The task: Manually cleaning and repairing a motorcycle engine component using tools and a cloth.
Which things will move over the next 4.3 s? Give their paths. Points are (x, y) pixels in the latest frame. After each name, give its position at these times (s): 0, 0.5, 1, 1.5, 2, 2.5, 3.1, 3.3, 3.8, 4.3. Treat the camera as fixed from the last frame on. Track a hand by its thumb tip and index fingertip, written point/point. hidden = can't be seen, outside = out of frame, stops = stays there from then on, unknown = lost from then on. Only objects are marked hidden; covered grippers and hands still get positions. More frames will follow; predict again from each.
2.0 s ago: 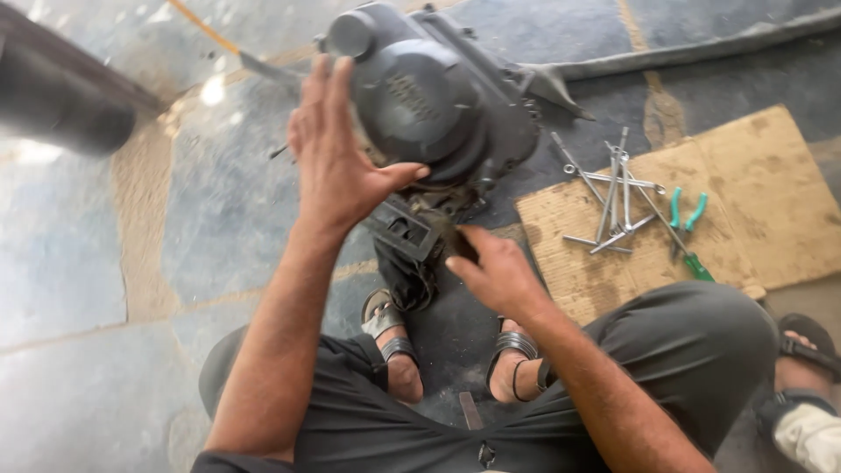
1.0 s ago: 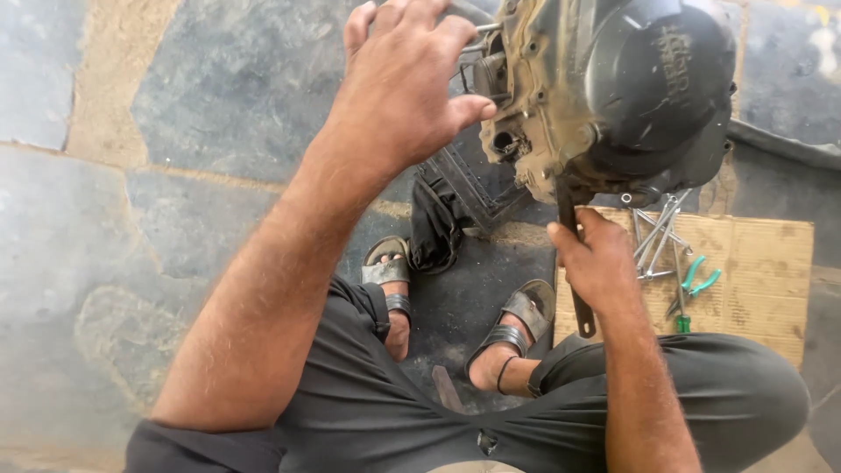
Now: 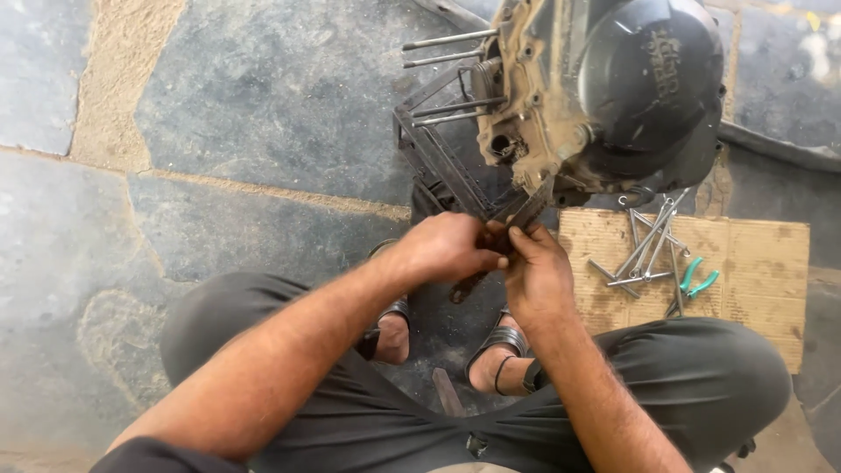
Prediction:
motorcycle engine crankcase with black cover: (602, 95) (602, 95) (602, 95) (602, 95) (621, 97) (615, 99) (612, 99) (620, 101) stops
flat dark metal scraper bar: (506, 239) (462, 184) (493, 161) (500, 176) (508, 190) (503, 186) (510, 167) (499, 201) (500, 169) (496, 174)
left hand: (499, 275)/(475, 262) (447, 193)/(450, 166) (487, 191)/(472, 170) (477, 196)/(472, 206) (486, 226)/(487, 226) (487, 206)/(489, 212) (493, 199)/(489, 193) (489, 237)/(487, 234) (490, 215)/(483, 205) (486, 207)/(480, 198)
right hand: (516, 229)/(506, 221) (489, 240)/(488, 229) (466, 258)/(461, 254) unknown

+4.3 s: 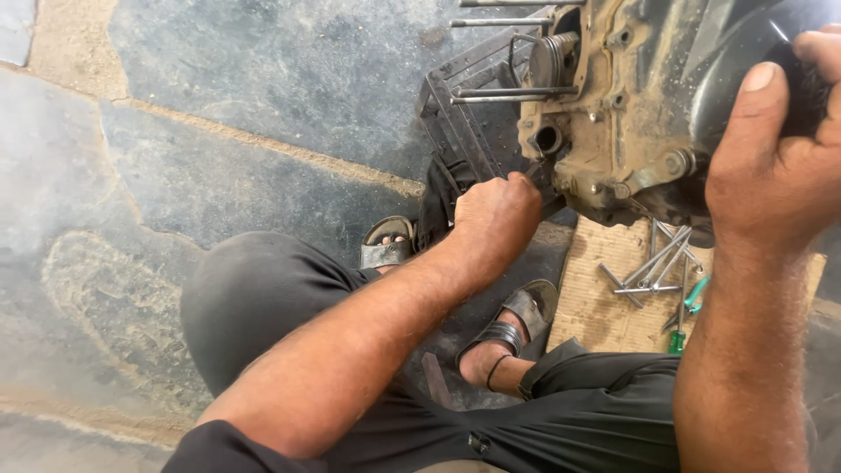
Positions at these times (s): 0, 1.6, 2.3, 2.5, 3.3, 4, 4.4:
motorcycle engine crankcase with black cover: (683, 110) hidden (709, 74) (709, 71) (705, 77) (696, 82) (701, 83)
flat dark metal scraper bar: (534, 172) (593, 170) (523, 205) (508, 220) (511, 253) (510, 214) (478, 264)
right hand: (777, 105)/(778, 75) (624, 166)/(610, 165) (509, 198)/(529, 177) (499, 204)/(518, 187) (509, 240)/(511, 225) (504, 209)/(509, 192) (472, 236)/(474, 216)

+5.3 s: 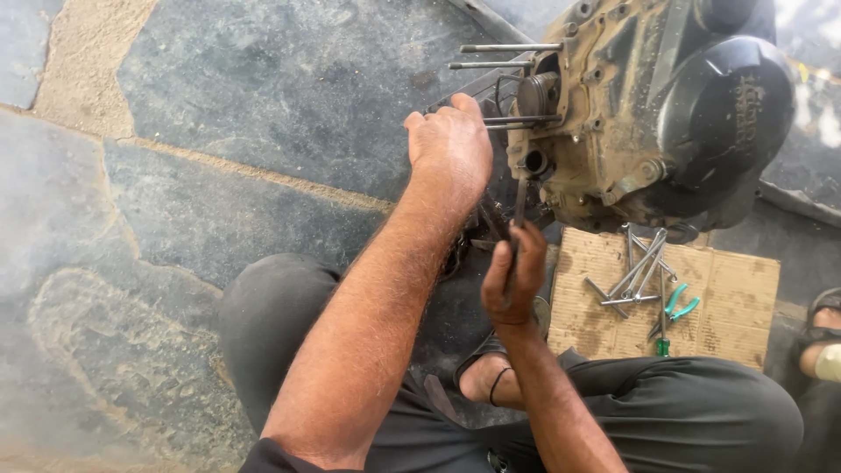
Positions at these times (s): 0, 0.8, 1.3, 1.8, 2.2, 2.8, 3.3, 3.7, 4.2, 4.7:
motorcycle engine crankcase with black cover: (653, 114) (636, 115) stops
flat dark metal scraper bar: (516, 236) (553, 189) (529, 237) (500, 238) (503, 238) (541, 238) (545, 238) (548, 233) (509, 239) (559, 266)
left hand: (465, 150)/(446, 100) (473, 160)/(446, 99) (471, 164)/(445, 101) (471, 153)/(446, 98) (468, 158)/(445, 99) (468, 164)/(445, 107) (470, 166)/(445, 103) (466, 169)/(444, 103) (466, 158)/(445, 97) (466, 169)/(446, 100)
right hand: (508, 242)/(514, 226) (542, 175)/(537, 163) (523, 227)/(522, 211) (487, 234)/(487, 219) (499, 243)/(497, 225) (533, 233)/(533, 213) (537, 228)/(538, 209) (539, 227)/(542, 208) (508, 237)/(507, 219) (545, 246)/(550, 240)

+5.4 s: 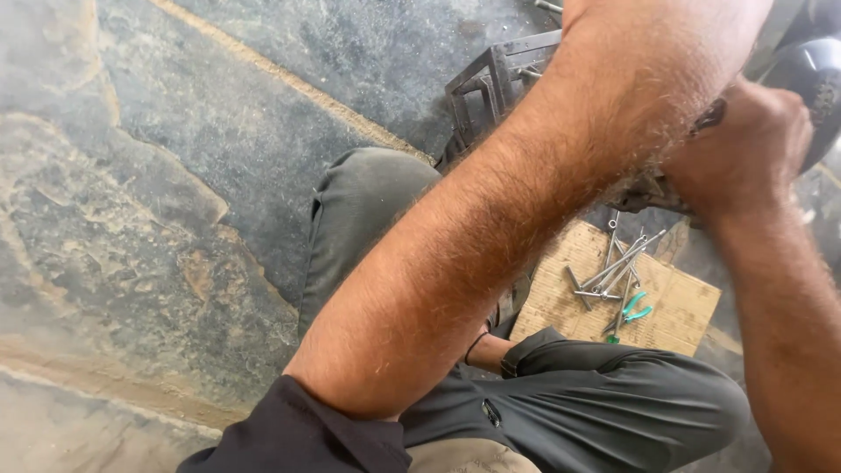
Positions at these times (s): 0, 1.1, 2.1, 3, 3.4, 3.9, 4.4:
motorcycle engine crankcase with black cover: (742, 72) (806, 74) (824, 77) (723, 119) (708, 123) (708, 123) (710, 130)
flat dark metal scraper bar: (707, 118) (748, 137) hidden hidden (574, 207) (610, 196) (603, 209)
left hand: (627, 97)/(607, 81) (644, 77)/(615, 75) (674, 82)/(665, 59) (680, 55)/(680, 32) (699, 103)/(676, 39) (696, 121)/(677, 36) (693, 130)/(676, 53)
right hand: (660, 103)/(690, 108) (711, 153)/(713, 157) (675, 120)/(680, 115) (592, 220)/(588, 225) (578, 207)/(569, 180) (605, 194)/(610, 180) (606, 196)/(610, 185)

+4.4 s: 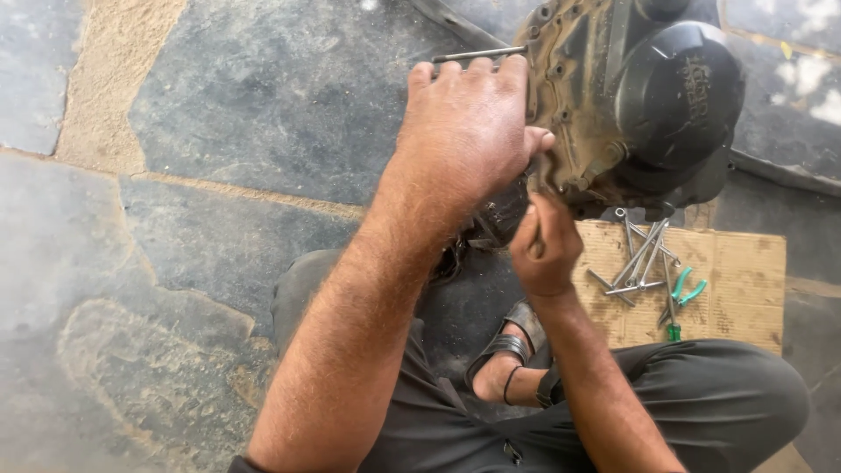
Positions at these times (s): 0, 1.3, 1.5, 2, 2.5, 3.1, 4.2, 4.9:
motorcycle engine crankcase with black cover: (622, 99) (628, 112) (624, 110) (636, 127) (589, 104) stops
flat dark metal scraper bar: (537, 217) (507, 221) (533, 168) (502, 200) (532, 227) (493, 212) (539, 163) (540, 156)
left hand: (546, 138)/(502, 77) (554, 142)/(517, 74) (550, 145)/(517, 73) (564, 121)/(525, 48) (549, 237)/(530, 235) (488, 233)/(487, 203) (437, 209)/(441, 203) (450, 206)/(452, 200)
right hand: (534, 204)/(534, 192) (505, 219)/(510, 196) (482, 181)/(493, 170) (479, 220)/(483, 198) (522, 273)/(526, 247) (550, 311)/(559, 277) (557, 166)/(566, 177) (586, 146)/(600, 160)

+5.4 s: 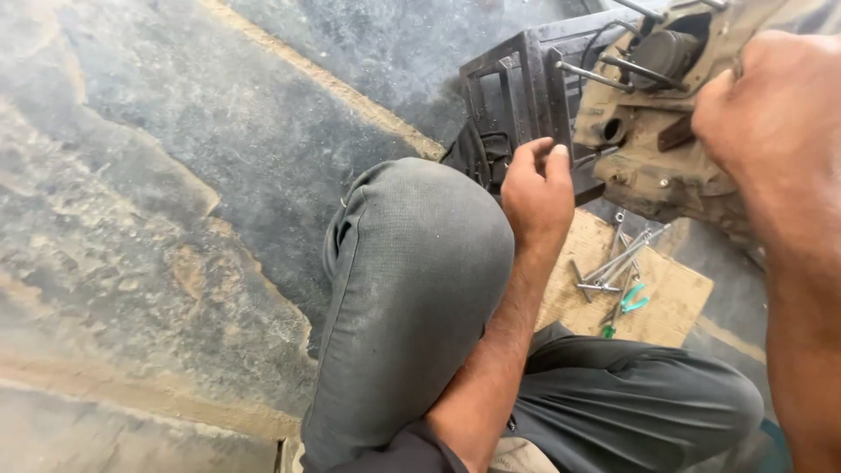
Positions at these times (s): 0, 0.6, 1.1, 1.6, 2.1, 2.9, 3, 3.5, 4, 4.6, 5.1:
flat dark metal scraper bar: (681, 133) (710, 120) (665, 139) (715, 166) (705, 182) (587, 148) (595, 156) (615, 165) (614, 173) (611, 169) (626, 160)
left hand: (556, 148)/(545, 142) (565, 160)/(554, 150) (586, 175)/(573, 143) (579, 172)/(562, 139) (571, 167)/(566, 151) (570, 175)/(581, 138) (576, 177)/(587, 139) (582, 185)/(603, 166) (591, 211)/(602, 176) (591, 210)/(602, 174) (621, 201)/(611, 161)
right hand: (722, 97)/(731, 103) (706, 123)/(715, 158) (707, 162)/(708, 194) (681, 188)/(683, 234) (700, 208)/(685, 252) (574, 269)/(597, 236) (608, 277)/(640, 252) (670, 260)/(698, 244) (683, 264)/(711, 253) (691, 260)/(719, 252) (692, 269)/(719, 257)

